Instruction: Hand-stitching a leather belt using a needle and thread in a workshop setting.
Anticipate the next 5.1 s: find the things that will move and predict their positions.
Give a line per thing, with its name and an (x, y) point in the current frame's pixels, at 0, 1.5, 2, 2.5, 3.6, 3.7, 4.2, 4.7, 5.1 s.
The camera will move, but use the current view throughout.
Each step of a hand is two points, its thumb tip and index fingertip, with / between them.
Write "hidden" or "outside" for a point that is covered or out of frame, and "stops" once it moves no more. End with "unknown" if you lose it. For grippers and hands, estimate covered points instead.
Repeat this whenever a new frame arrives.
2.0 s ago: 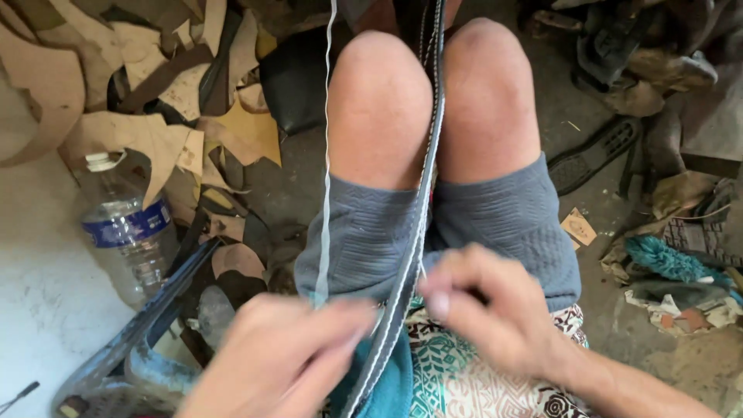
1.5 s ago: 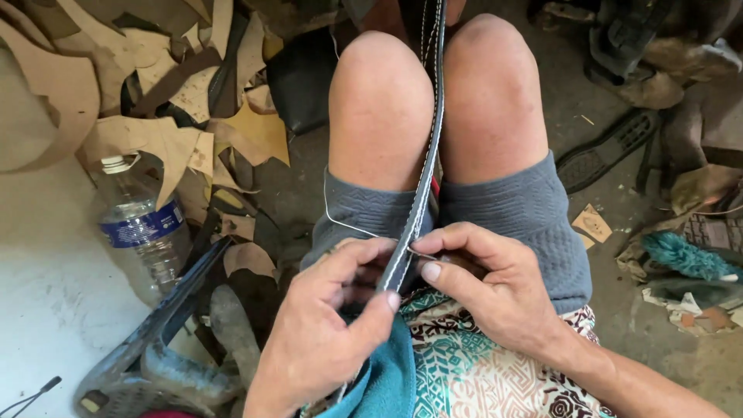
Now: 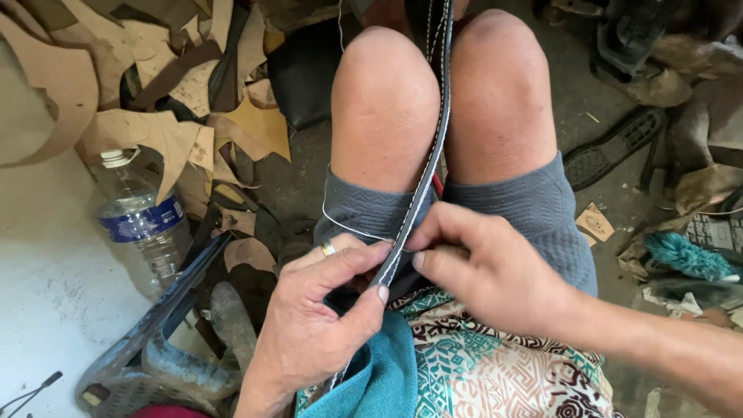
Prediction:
black leather belt with white stitching: (417, 209) (447, 208) (440, 210) (439, 212) (429, 218) (429, 219) (429, 218) (422, 212) (424, 213)
wooden-handled stitching awl: (447, 248) (483, 272) hidden hidden (485, 275) (484, 277) (455, 274) (427, 272) (462, 269)
white thread: (326, 216) (308, 209) (318, 213) (322, 212) (340, 203) (340, 203) (338, 202) (242, 217) (328, 224)
left hand: (383, 286)/(394, 247) (368, 284)/(361, 298) (397, 271)/(417, 249) (391, 286)/(407, 274) (401, 276)/(415, 257) (400, 275)/(415, 252) (372, 298)/(396, 285) (239, 339)/(259, 389) (389, 295)/(401, 261)
right hand: (420, 258)/(418, 258) (456, 279)/(455, 258) (457, 269)/(476, 281) (456, 266)/(471, 286) (471, 278)/(466, 239) (465, 282)/(460, 241) (418, 374)/(411, 368) (426, 278)/(420, 264) (432, 273)/(421, 256)

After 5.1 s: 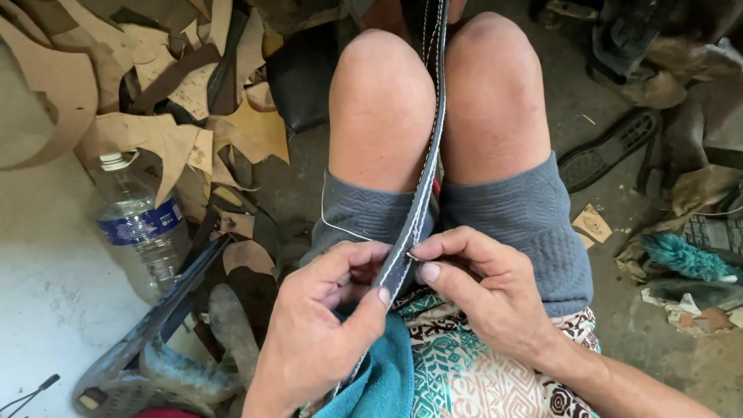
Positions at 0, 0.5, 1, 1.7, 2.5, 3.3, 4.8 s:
wooden-handled stitching awl: (457, 265) (460, 270) (451, 266) (459, 271) (468, 276) hidden (469, 276)
white thread: (324, 219) (324, 219) (321, 217) (314, 214) (315, 208) (306, 217) (315, 210)
left hand: (385, 290)/(396, 257) (380, 284)/(391, 256) (386, 289)/(397, 253) (382, 282)/(387, 246) (377, 280)/(366, 296) (378, 291)/(401, 256) (377, 277)/(400, 260)
right hand: (427, 269)/(417, 252) (426, 268)/(420, 262) (427, 263)/(415, 265) (409, 261)/(403, 257) (442, 277)/(445, 265) (439, 267)/(450, 277) (456, 277)/(445, 235)

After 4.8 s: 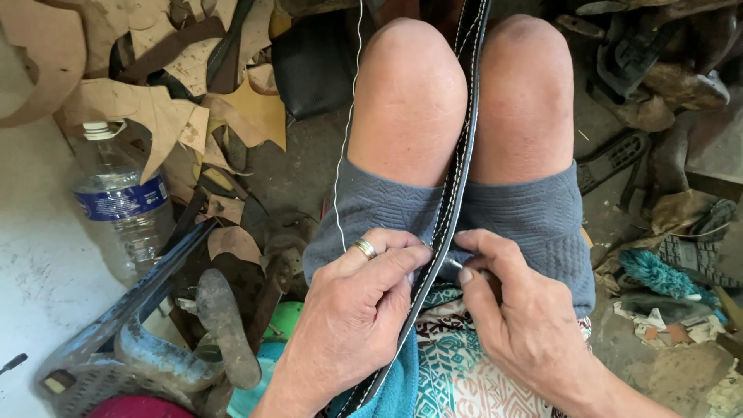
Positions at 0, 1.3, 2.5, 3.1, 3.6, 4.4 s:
white thread: (337, 197) (341, 201) (348, 208) (345, 207) (336, 187) (329, 202)
left hand: (401, 271)/(427, 255) (353, 349)/(376, 367) (402, 285)/(418, 258) (406, 284)/(418, 252) (409, 268)/(414, 225) (410, 278)/(430, 263)
right hand: (472, 276)/(463, 234) (466, 301)/(458, 289) (443, 271)/(437, 263) (435, 269)/(424, 255) (452, 270)/(460, 268) (460, 275)/(472, 289)

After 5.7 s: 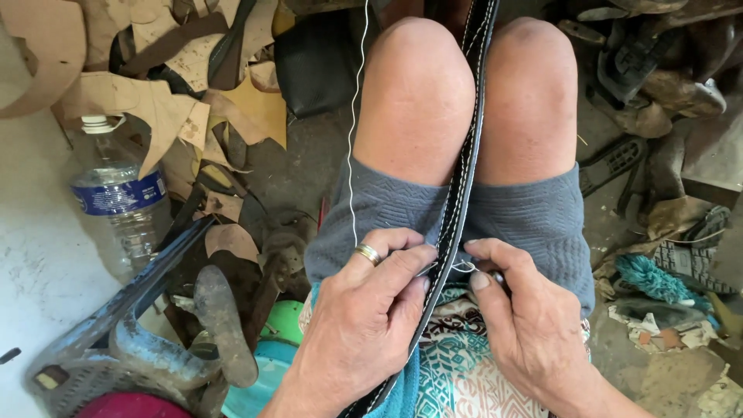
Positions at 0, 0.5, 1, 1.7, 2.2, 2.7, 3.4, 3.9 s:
black leather belt with white stitching: (455, 215) (453, 216) (459, 216) (449, 216) (449, 216) (455, 211) (461, 185) (460, 167)
wooden-handled stitching awl: (497, 279) (495, 281) (491, 283) (483, 286) (483, 286) (478, 291) (463, 285) (452, 281)
white thread: (351, 192) (353, 193) (353, 198) (369, 200) (367, 198) (372, 199) (370, 189) (363, 188)
left hand: (417, 278)/(432, 250) (404, 278)/(421, 253) (369, 335)/(397, 361) (404, 289)/(421, 262) (406, 286)/(420, 260) (422, 297)/(435, 259) (412, 283)/(421, 252) (382, 278)/(396, 242)
right hand: (484, 279)/(478, 244) (469, 277)/(468, 247) (467, 329)/(454, 324) (448, 287)/(443, 270) (446, 285)/(441, 272) (451, 285)/(439, 271) (437, 268)/(428, 265) (447, 250)/(434, 236)

